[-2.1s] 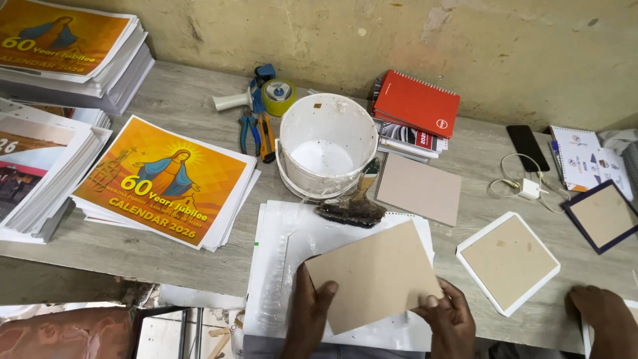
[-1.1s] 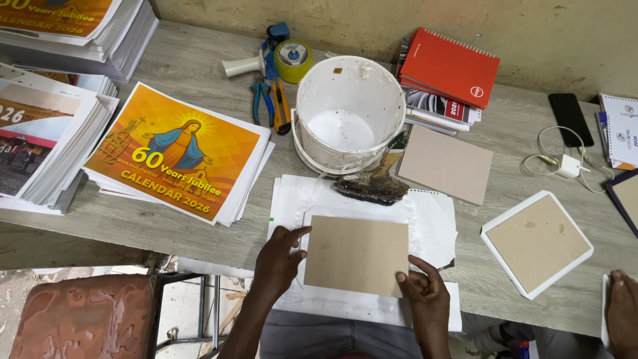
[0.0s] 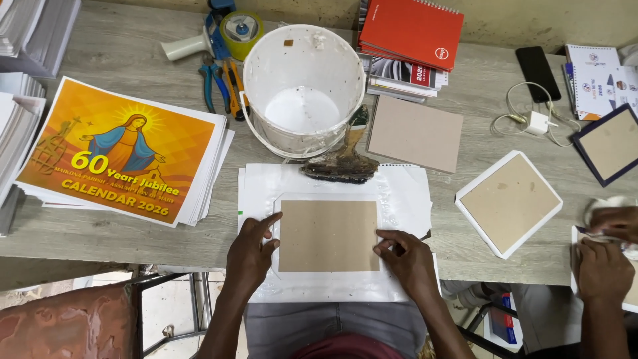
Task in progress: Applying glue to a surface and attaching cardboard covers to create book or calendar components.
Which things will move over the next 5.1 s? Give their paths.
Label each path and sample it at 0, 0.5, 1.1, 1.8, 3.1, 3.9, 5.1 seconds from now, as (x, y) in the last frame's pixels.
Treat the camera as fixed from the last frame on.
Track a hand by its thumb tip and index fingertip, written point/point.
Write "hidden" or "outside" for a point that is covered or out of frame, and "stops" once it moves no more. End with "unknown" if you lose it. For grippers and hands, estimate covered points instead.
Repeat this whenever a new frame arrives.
tan cardboard cover board: (329, 236) (328, 237) (329, 236) (329, 232) (328, 234) (332, 233) (378, 209)
left hand: (275, 242)/(279, 215) (275, 242)/(279, 216) (276, 242)/(279, 216) (274, 240)/(279, 214) (274, 242)/(279, 217) (315, 243)/(325, 226) (312, 283)/(321, 273)
right hand: (377, 249)/(377, 234) (378, 251)/(377, 234) (377, 249)/(377, 233) (377, 245)/(376, 232) (377, 245)/(376, 231) (326, 280)/(326, 261) (408, 263)/(403, 264)

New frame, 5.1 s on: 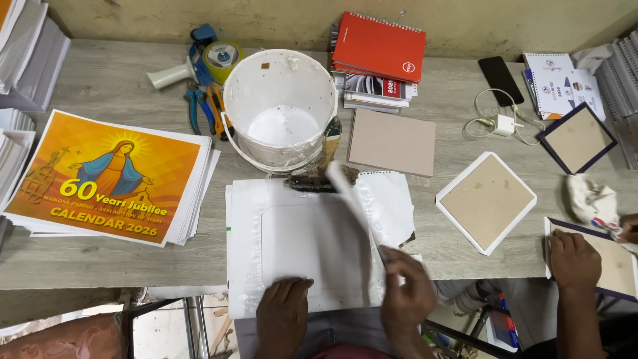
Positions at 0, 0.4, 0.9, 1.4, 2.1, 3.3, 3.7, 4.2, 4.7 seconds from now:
tan cardboard cover board: (357, 211) (398, 251) (376, 259) (503, 190) (489, 197) stops
wide glue brush with wooden handle: (319, 174) (319, 174) (319, 174) (319, 174) (317, 178) (339, 67) (335, 222) (292, 221) (394, 212)
left hand: (303, 292)/(312, 281) (341, 288)/(363, 283) (321, 274)/(319, 246) (287, 265)/(291, 244) (234, 244)/(236, 233) (236, 246)/(241, 237) (255, 252)/(245, 232) (270, 257)/(248, 247) (268, 261)/(249, 246)
right hand: (391, 262)/(387, 264) (464, 268)/(446, 248) (422, 276)/(427, 250) (517, 230)/(552, 236) (323, 186)/(327, 182) (362, 49)/(354, 45) (330, 219)/(336, 199) (283, 225)/(285, 207) (391, 210)/(405, 202)

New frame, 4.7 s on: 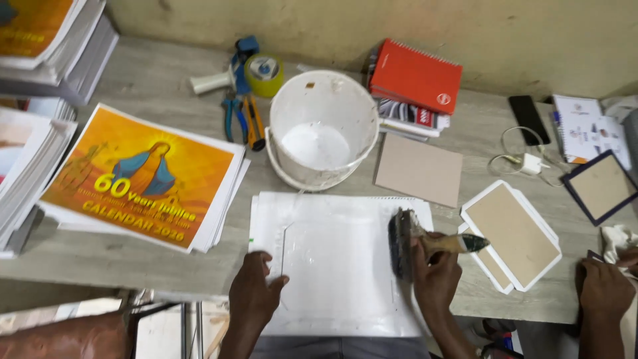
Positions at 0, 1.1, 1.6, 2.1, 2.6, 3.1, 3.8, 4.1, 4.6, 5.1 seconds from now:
tan cardboard cover board: (420, 170) (420, 170) (420, 170) (420, 170) (420, 170) (420, 170) (420, 170) (425, 173) (434, 168) (393, 273)
wide glue brush with wooden handle: (417, 244) (318, 307) (311, 298) (334, 238) (405, 283) (356, 338) (345, 196) stops
left hand: (285, 278)/(268, 260) (267, 272)/(273, 265) (260, 272)/(262, 255) (288, 277)/(264, 259) (282, 271)/(267, 263) (281, 270)/(269, 264) (276, 271)/(271, 261) (281, 268)/(272, 261) (283, 268)/(273, 260) (289, 280)/(284, 253)
right hand: (416, 242)/(430, 235) (319, 304)/(296, 292) (316, 311)/(314, 312) (334, 238)/(339, 227) (404, 280)/(405, 286) (354, 353)/(347, 343) (361, 198)/(362, 184) (379, 168)/(410, 164) (423, 179)/(424, 171) (442, 288)/(448, 269)

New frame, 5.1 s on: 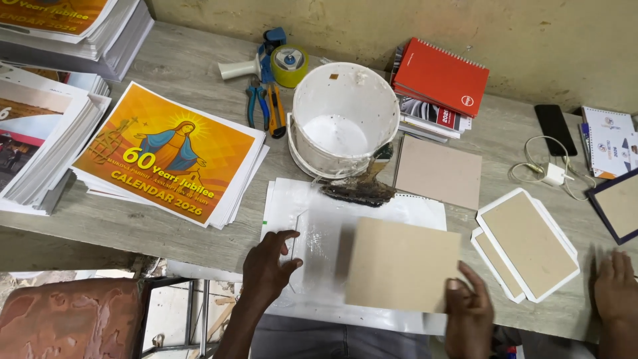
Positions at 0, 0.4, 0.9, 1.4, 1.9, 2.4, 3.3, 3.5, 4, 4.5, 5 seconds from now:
tan cardboard cover board: (404, 265) (356, 261) (348, 259) stops
right hand: (452, 282)/(460, 265) (401, 272)/(411, 259) (395, 273)/(400, 258) (395, 272)/(394, 258) stops

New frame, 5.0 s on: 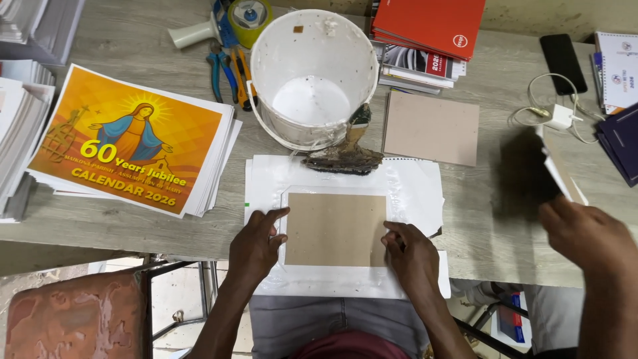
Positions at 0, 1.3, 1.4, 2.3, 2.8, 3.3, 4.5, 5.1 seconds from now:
tan cardboard cover board: (336, 229) (336, 227) (337, 228) (427, 209) (384, 266) (498, 224) (506, 220) (506, 220)
wide glue brush with wooden handle: (346, 155) (346, 155) (346, 155) (346, 155) (346, 155) (346, 155) (360, 88) (319, 80)
left hand: (284, 236)/(287, 212) (318, 278)/(329, 247) (319, 272)/(329, 248) (316, 278)/(328, 269) (348, 341)/(343, 286) (335, 275)/(340, 248) (255, 222)/(261, 214) (256, 221)/(262, 215)
right hand: (386, 240)/(386, 224) (340, 269)/(334, 259) (338, 268)/(333, 259) (446, 254)/(447, 257) (462, 261)/(454, 245) (529, 269)/(548, 239) (371, 102)/(387, 78) (311, 71)/(338, 77)

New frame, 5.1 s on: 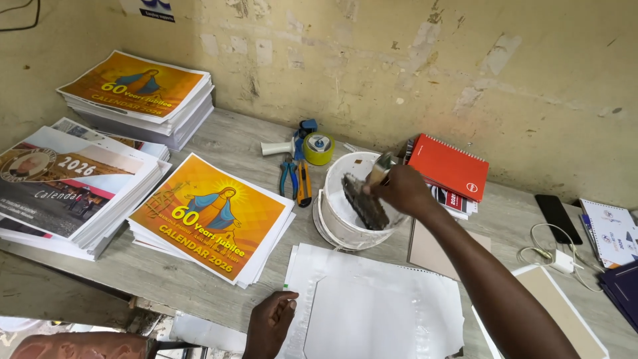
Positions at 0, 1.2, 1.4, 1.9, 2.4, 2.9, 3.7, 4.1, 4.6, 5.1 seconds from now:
wide glue brush with wooden handle: (367, 197) (352, 275) (388, 312) (444, 346) outside outside (409, 308) outside outside (375, 256)
left hand: (293, 303)/(299, 299) (310, 325)/(291, 285) (310, 323)/(292, 282) (310, 324)/(298, 289) (310, 329)/(302, 301) (294, 311)/(300, 295) (314, 327)/(298, 300) (312, 319)/(304, 303) (310, 321)/(307, 307) (301, 308)/(303, 299)
right hand: (366, 191)/(385, 199) (348, 275)/(354, 260) (387, 309)/(395, 300) (438, 352)/(442, 344) outside outside (409, 302)/(416, 295) (440, 355)/(447, 356) outside (378, 264)/(401, 270)

